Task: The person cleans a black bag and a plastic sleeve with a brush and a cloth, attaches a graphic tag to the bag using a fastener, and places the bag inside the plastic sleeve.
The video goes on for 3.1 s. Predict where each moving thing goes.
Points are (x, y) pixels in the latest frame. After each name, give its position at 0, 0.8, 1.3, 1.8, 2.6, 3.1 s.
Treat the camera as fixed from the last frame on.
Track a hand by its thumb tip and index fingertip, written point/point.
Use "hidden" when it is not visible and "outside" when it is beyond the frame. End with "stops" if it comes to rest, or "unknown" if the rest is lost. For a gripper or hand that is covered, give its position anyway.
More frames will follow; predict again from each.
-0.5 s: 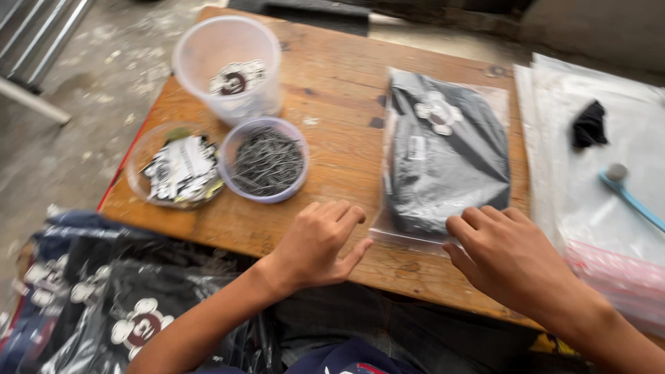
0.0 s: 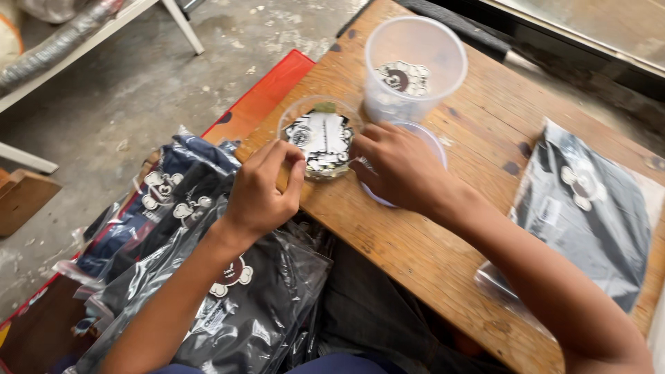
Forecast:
small yellow label: hidden (342, 119) (636, 277) outside (627, 326) hidden
left hand: (305, 167)/(304, 168) (342, 133)/(344, 126) (620, 268)/(627, 271) (664, 332)/outside (548, 335)/(600, 302) (576, 303)/(575, 300)
right hand: (356, 176)/(361, 165) (355, 135)/(355, 134) unknown

